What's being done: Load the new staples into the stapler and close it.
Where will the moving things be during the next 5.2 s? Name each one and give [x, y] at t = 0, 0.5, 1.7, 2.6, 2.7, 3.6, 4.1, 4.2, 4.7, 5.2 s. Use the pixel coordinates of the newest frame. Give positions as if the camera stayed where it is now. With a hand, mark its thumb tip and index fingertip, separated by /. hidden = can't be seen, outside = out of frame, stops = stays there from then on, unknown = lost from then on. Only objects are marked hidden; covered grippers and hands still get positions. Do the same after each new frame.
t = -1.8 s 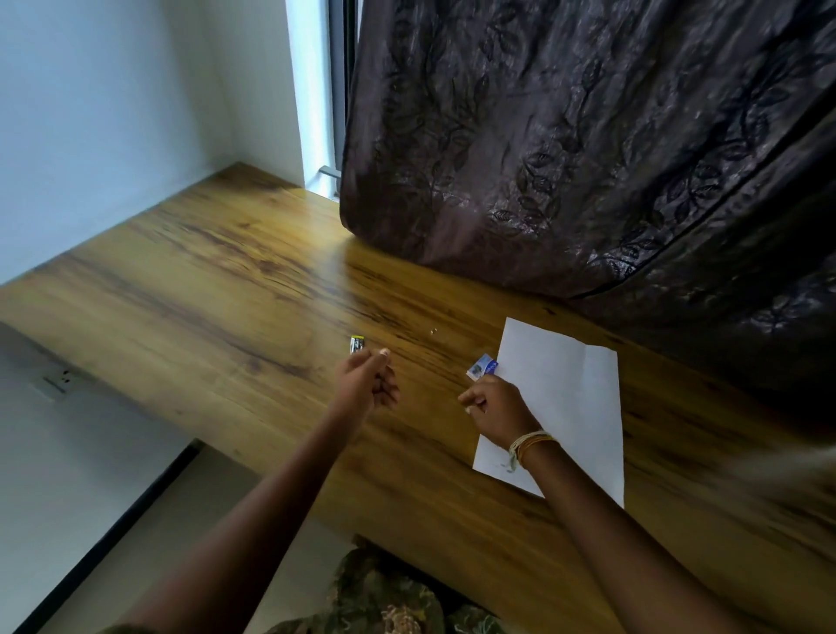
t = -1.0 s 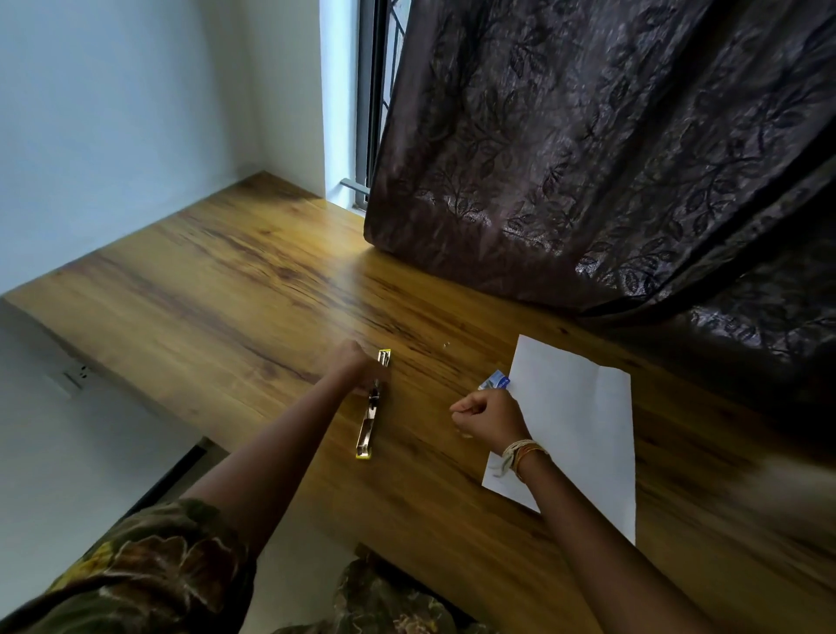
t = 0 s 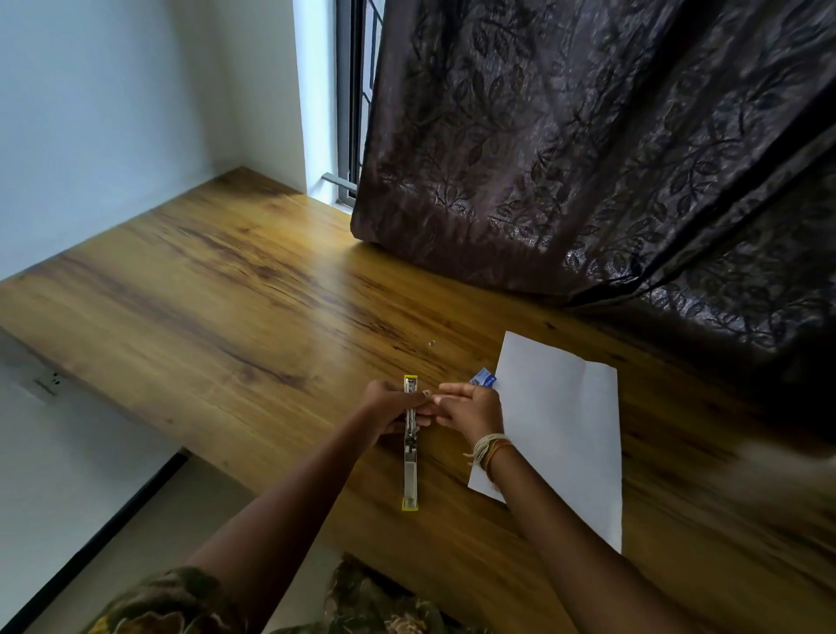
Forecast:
yellow and silver stapler: [410, 442] [412, 435] [415, 415] [414, 419] [412, 421] [397, 417] [392, 424] stops
left hand: [432, 397]/[427, 406] [430, 395]/[428, 406] [432, 391]/[432, 394] [433, 401]/[431, 397] [435, 403]/[432, 400] [434, 407]/[428, 407] [418, 378]/[429, 398] [412, 374]/[429, 397] [410, 382]/[420, 395] [411, 382]/[419, 396]
right hand: [437, 400]/[440, 388] [427, 398]/[433, 343] [435, 401]/[439, 392] [441, 408]/[433, 389] [440, 411]/[432, 390] [436, 414]/[422, 394] [425, 407]/[420, 379] [419, 409]/[414, 381] [416, 413]/[407, 404] [415, 418]/[410, 409]

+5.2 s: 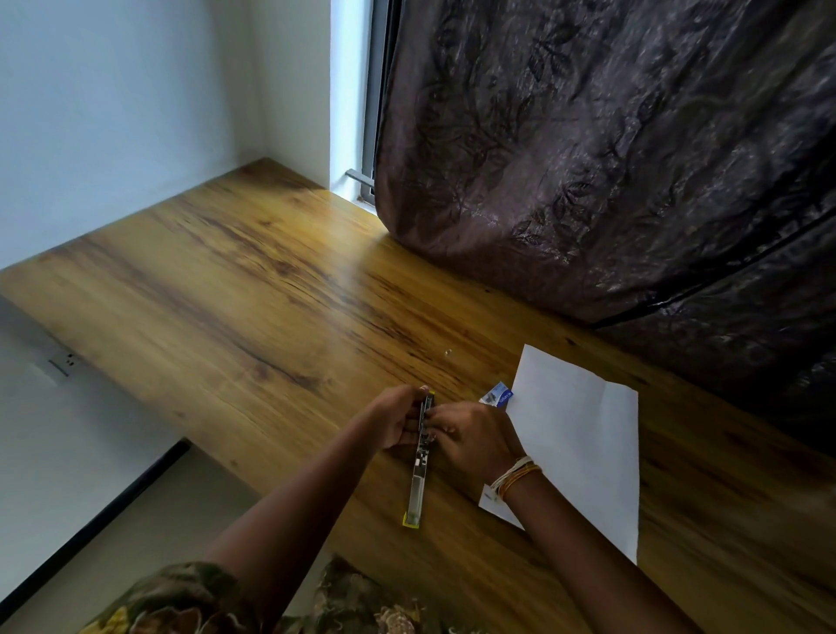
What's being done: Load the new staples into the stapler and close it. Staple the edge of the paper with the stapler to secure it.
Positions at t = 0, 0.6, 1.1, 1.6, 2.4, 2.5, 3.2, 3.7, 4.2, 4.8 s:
yellow and silver stapler: [421, 460] [421, 457] [419, 453] [417, 453] [418, 456] [418, 457] [451, 454] [527, 499] [604, 533] [608, 529]
left hand: [425, 392]/[434, 407] [426, 391]/[437, 408] [426, 392]/[437, 409] [426, 392]/[441, 412] [425, 391]/[436, 410] [425, 391]/[438, 410] [428, 401]/[444, 412] [514, 483]/[526, 497] [486, 480]/[482, 454] [523, 504]/[501, 499]
right hand: [429, 431]/[424, 420] [445, 420]/[437, 413] [446, 409]/[436, 408] [447, 414]/[442, 387] [435, 405]/[449, 389] [442, 407]/[448, 398] [475, 447]/[462, 447] [521, 515]/[520, 513] [595, 540]/[598, 544] [598, 535]/[599, 542]

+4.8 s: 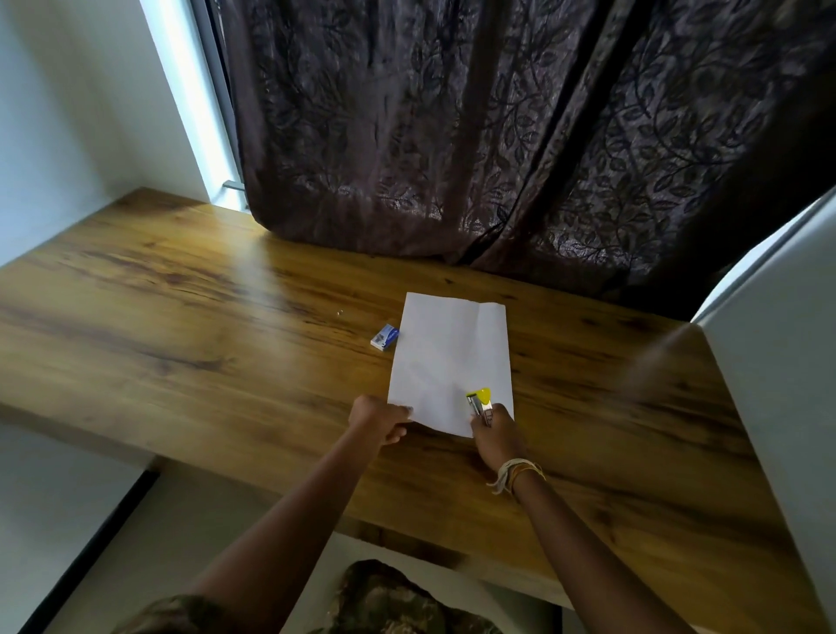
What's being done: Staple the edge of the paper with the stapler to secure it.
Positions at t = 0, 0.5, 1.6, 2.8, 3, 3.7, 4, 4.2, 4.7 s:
yellow and silver stapler: [481, 407] [473, 458] [462, 429] [450, 444] [446, 444] [452, 446] [451, 446] [459, 444] [452, 457]
left hand: [412, 408]/[397, 411] [407, 422]/[414, 424] [432, 421]/[425, 419] [431, 422]/[423, 420] [429, 423]/[423, 419] [434, 423]/[428, 420] [434, 422]/[429, 419] [431, 422]/[425, 418] [435, 430]/[425, 422]
right hand: [473, 413]/[478, 419] [487, 418]/[449, 453] [450, 430]/[464, 430] [465, 414]/[433, 446] [453, 409]/[425, 444] [446, 412]/[436, 429] [446, 412]/[435, 428] [458, 410]/[444, 426] [449, 418]/[432, 437]

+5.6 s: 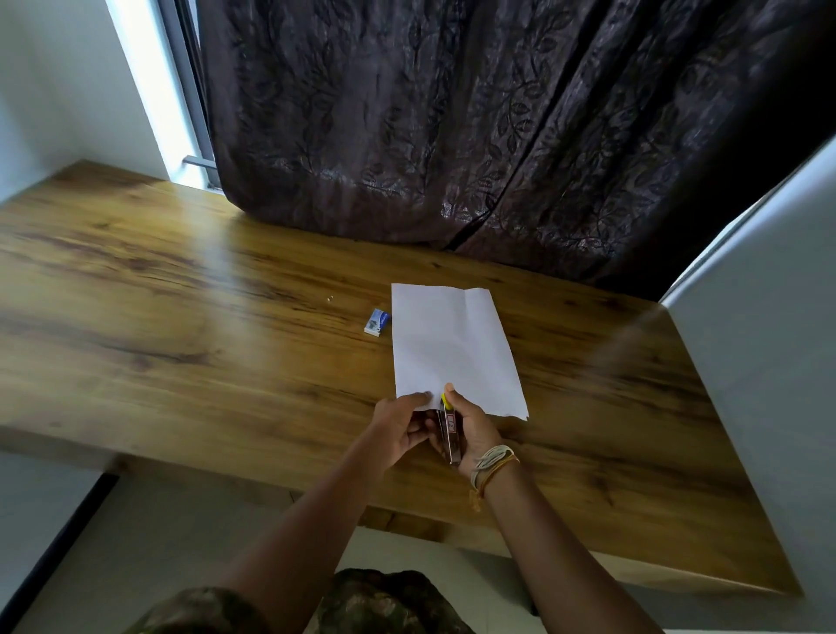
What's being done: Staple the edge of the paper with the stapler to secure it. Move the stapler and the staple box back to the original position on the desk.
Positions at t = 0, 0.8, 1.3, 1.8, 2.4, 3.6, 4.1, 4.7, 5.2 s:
yellow and silver stapler: [449, 429] [454, 431] [453, 434] [473, 430] [465, 436] [555, 394] [573, 394] [579, 407] [579, 407]
left hand: [435, 397]/[426, 405] [447, 390]/[435, 403] [456, 393]/[439, 404] [448, 400]/[434, 401] [446, 406]/[431, 403] [445, 404]/[427, 397] [445, 405]/[426, 397] [446, 407]/[429, 402] [428, 379]/[409, 353]
right hand: [443, 384]/[426, 401] [443, 390]/[433, 396] [439, 399]/[428, 407] [462, 387]/[445, 403] [453, 395]/[442, 409] [548, 392]/[562, 396] [552, 397]/[572, 395] [459, 426]/[456, 409] [465, 399]/[465, 398]

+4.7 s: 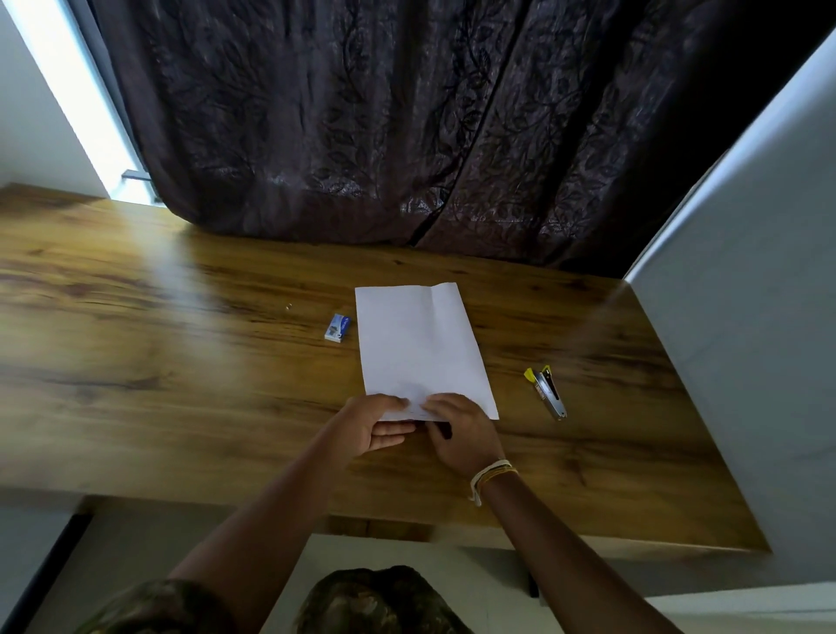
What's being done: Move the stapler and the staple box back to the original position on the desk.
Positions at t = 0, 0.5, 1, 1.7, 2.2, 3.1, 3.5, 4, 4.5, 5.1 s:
left hand: [413, 406]/[398, 403] [392, 380]/[370, 355] [404, 370]/[384, 371] [410, 362]/[383, 359] [411, 360]/[387, 360] [404, 370]/[382, 362] [404, 372]/[382, 369] [380, 400]/[370, 380] [377, 402]/[371, 382] [390, 392]/[390, 387]
right hand: [428, 424]/[424, 407] [432, 396]/[433, 394] [432, 391]/[429, 397] [439, 384]/[439, 389] [438, 384]/[438, 389] [438, 393]/[437, 397] [430, 400]/[434, 403] [422, 426]/[425, 420] [427, 429]/[428, 425] [495, 402]/[500, 389]

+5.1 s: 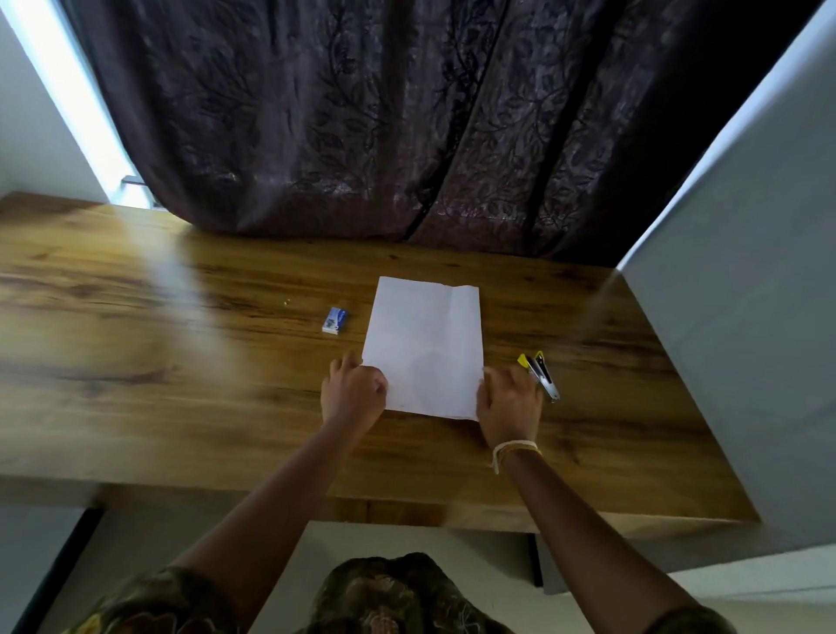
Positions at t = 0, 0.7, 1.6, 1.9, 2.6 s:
yellow and silver stapler: [539, 374] [513, 352] [358, 306] [333, 286] [313, 274]
small blue staple box: [334, 320] [334, 320] [331, 310] [275, 282] [259, 275]
left hand: [385, 379]/[386, 375] [388, 351]/[393, 349] [327, 319]/[321, 325] [279, 291]/[273, 301] [263, 281]/[246, 286]
right hand: [488, 386]/[493, 374] [504, 357]/[505, 363] [352, 310]/[362, 320] [325, 292]/[336, 305] [301, 279]/[324, 285]

